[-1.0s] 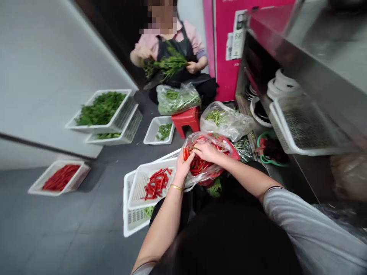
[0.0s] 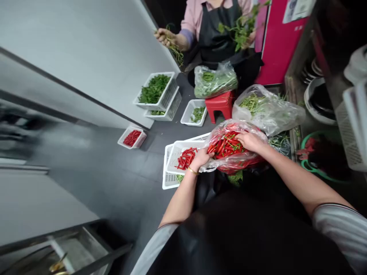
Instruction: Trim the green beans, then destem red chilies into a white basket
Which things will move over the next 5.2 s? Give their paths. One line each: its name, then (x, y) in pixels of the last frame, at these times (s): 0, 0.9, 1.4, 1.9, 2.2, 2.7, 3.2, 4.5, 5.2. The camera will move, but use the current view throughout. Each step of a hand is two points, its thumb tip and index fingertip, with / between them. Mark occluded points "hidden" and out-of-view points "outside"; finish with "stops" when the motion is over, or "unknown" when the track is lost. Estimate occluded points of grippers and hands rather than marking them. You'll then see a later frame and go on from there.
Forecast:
bunch of red chilies: (212, 149) (207, 146) (216, 163) (214, 149) (214, 142) (203, 147) (206, 146) (193, 153) (191, 151)
left hand: (215, 153)/(213, 153) (214, 139)/(215, 140) (224, 162)/(221, 160) unknown
right hand: (238, 139)/(236, 139) (218, 146)/(219, 149) (218, 185)/(225, 190) (229, 146)/(233, 144) (220, 138)/(225, 143) (220, 148)/(222, 144) (218, 139)/(220, 142) (218, 150)/(218, 149) (214, 154)/(212, 152)

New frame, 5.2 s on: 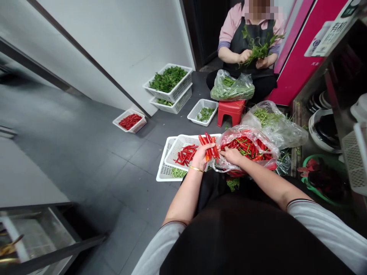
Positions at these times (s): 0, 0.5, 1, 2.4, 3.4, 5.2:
bunch of red chilies: (209, 147) (217, 147) hidden hidden hidden hidden
bunch of red chilies: hidden hidden hidden (234, 140) (224, 144) (228, 143)
left hand: (216, 145)/(216, 140) (226, 144)/(223, 142) (190, 138)/(190, 135) (240, 144)/(240, 139) (230, 150)/(226, 149) (232, 149)/(230, 148)
right hand: (225, 155)/(222, 152) (222, 137)/(223, 137) (237, 144)/(242, 141) (240, 136)/(240, 136) (243, 147)/(246, 156) (244, 145)/(243, 142)

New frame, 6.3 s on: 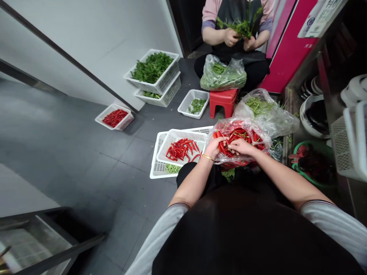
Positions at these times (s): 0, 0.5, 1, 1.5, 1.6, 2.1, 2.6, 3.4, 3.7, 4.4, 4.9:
bunch of red chilies: (220, 141) (229, 137) (222, 139) (223, 133) (217, 134) (211, 136) (226, 141) (220, 143) (219, 143) (217, 137) (224, 149)
left hand: (228, 138)/(226, 138) (235, 140)/(235, 135) (231, 145)/(228, 143) (229, 140)/(226, 136) (226, 136)/(222, 134) (216, 133)/(215, 123) (232, 144)/(232, 139) (223, 142)/(222, 138) (223, 140)/(222, 139) (224, 137)/(222, 133) (232, 150)/(232, 145)
right hand: (227, 144)/(230, 148) (238, 149)/(238, 149) (235, 146)/(235, 146) (231, 139)/(233, 138) (232, 139)/(234, 142) (232, 150)/(233, 145) (229, 131)/(230, 133) (228, 151)/(229, 151) (226, 150)/(232, 154) (226, 159)/(233, 163) (233, 141)/(234, 144)

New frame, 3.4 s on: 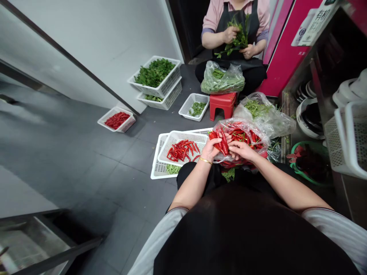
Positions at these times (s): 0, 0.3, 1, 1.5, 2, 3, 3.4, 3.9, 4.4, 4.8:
bunch of red chilies: (220, 141) (219, 141) (217, 135) (224, 148) (223, 149) (210, 150) (214, 151) (223, 144) stops
left hand: (222, 140)/(221, 137) (222, 138)/(221, 137) (223, 135)/(222, 131) (231, 148)/(231, 143) (225, 141)/(223, 139) (214, 146)/(213, 144) (219, 147)/(217, 144) (229, 137)/(226, 135) (233, 150)/(229, 141) (230, 150)/(226, 141)
right hand: (227, 148)/(228, 149) (225, 148)/(231, 152) (225, 155)/(232, 160) (232, 139)/(233, 143) (230, 149)/(234, 155) (227, 154)/(226, 152) (236, 148)/(235, 146) (227, 142)/(229, 143) (228, 137)/(238, 142) (228, 139)/(232, 145)

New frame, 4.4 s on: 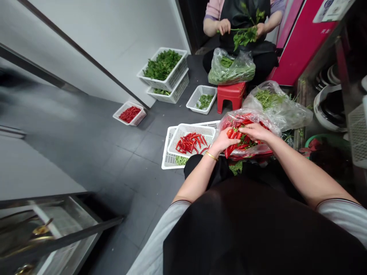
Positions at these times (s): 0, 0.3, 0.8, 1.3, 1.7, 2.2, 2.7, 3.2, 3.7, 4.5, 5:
bunch of red chilies: (233, 139) (231, 137) (239, 135) (226, 129) (184, 139) hidden hidden hidden hidden hidden hidden
bunch of red chilies: hidden hidden hidden hidden hidden hidden hidden (230, 128) (213, 133) (215, 129) (235, 132)
left hand: (242, 142)/(238, 133) (238, 142)/(235, 133) (242, 144)/(238, 123) (227, 138)/(225, 128) (187, 133)/(181, 127) (238, 158)/(239, 151) (234, 146)/(237, 140) (232, 125)/(230, 130) (219, 123)/(218, 128) (227, 126)/(222, 130) (244, 134)/(239, 135)
right hand: (237, 129)/(247, 134) (237, 131)/(241, 137) (237, 130)/(242, 138) (238, 125)/(242, 127) (243, 128)/(246, 128) (250, 143)/(251, 145) (240, 139)/(242, 140) (237, 137)/(240, 143) (237, 147)/(238, 146) (229, 145)/(228, 141) (239, 125)/(239, 127)

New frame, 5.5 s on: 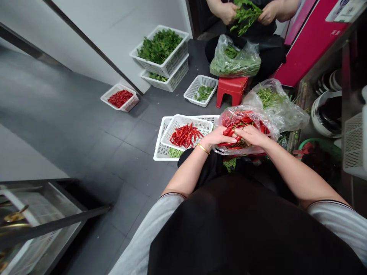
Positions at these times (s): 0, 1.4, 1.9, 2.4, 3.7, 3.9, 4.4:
bunch of red chilies: (229, 134) (231, 136) (220, 132) hidden (221, 131) (231, 140) (220, 131)
left hand: (237, 142)/(235, 139) (238, 135)/(235, 136) (230, 129)/(225, 130) unknown
right hand: (234, 128)/(239, 139) (239, 125)/(243, 135) (237, 147)/(235, 144) (237, 125)/(238, 126) (229, 136)/(233, 146) (223, 162)/(234, 167) (243, 133)/(241, 133)

